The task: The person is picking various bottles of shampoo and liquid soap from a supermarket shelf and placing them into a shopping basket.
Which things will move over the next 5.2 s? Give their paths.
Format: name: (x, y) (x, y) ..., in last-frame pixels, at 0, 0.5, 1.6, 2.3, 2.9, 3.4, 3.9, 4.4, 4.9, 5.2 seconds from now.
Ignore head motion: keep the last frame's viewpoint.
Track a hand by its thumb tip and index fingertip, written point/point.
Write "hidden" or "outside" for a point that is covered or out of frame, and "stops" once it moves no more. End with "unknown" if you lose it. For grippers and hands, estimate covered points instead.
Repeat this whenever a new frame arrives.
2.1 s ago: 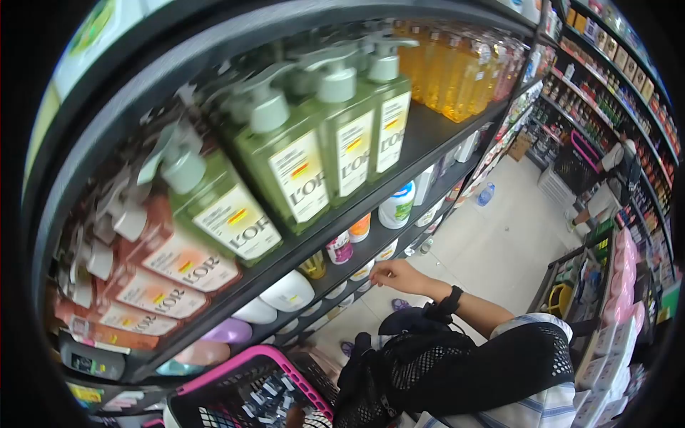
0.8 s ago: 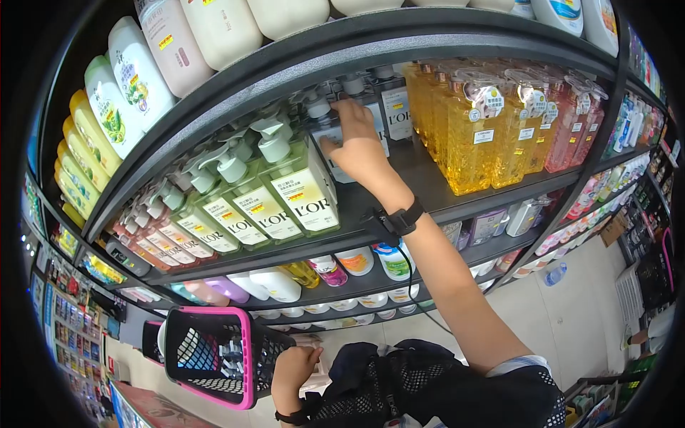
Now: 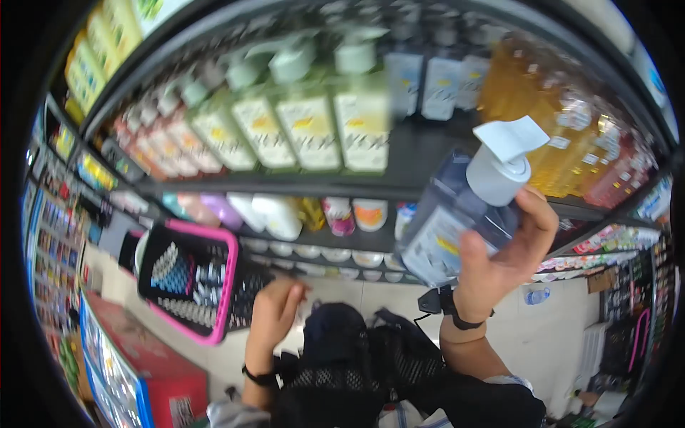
dark blue-grey L'Oreal pump bottle: (460, 214) (252, 303) (206, 301) (214, 302) (230, 309) (212, 298) hidden hidden hidden hidden
left hand: (301, 286)/(305, 291) (245, 329)/(216, 280) (195, 295)/(187, 294) (208, 294)/(202, 299) (219, 306)/(218, 306) (209, 297)/(205, 293) (232, 241)/(242, 244) (341, 280)/(334, 280) (335, 293)/(330, 291) (335, 293)/(330, 292)
right hand: (448, 233)/(521, 192) (232, 321)/(218, 277) (252, 246)/(253, 253) (266, 249)/(266, 256) (281, 262)/(282, 266) (292, 255)/(295, 257) (348, 218)/(341, 221) (475, 186)/(463, 181) (468, 63)/(474, 55) (449, 68)/(462, 52)

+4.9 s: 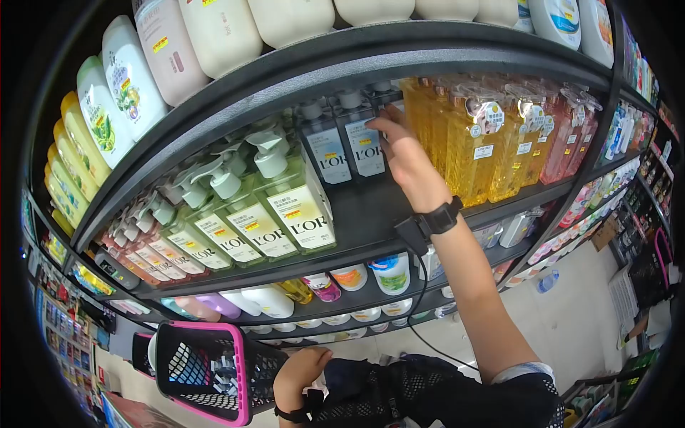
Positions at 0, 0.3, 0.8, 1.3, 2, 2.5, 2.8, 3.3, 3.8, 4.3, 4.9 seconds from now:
dark blue-grey L'Oreal pump bottle: (362, 138) (362, 138) (364, 143) (382, 271) (270, 364) (169, 370) (184, 370) (210, 376) (224, 376) (223, 378) hidden
right hand: (373, 120)/(382, 104) (360, 130)/(372, 106) (353, 142)/(367, 103) (367, 300)/(368, 238) (268, 378)/(241, 328) (282, 356)/(272, 342) (329, 345)/(331, 335) (420, 401)/(425, 399) (408, 407)/(415, 406) (380, 392)/(383, 392) (364, 276)/(359, 271)

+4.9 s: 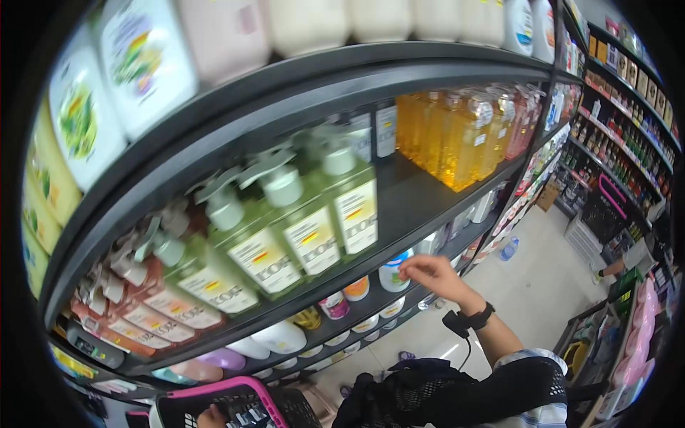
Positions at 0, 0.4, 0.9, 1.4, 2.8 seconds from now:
dark blue-grey L'Oreal pump bottle: (385, 128) (385, 128) (385, 128) (376, 126) (465, 234)
left hand: (215, 401)/(223, 414) (483, 425)/(496, 349) unknown
right hand: (412, 263)/(403, 262) (441, 126)/(430, 116) (381, 138)/(377, 124) (360, 121)/(382, 96) (438, 232)/(460, 180)

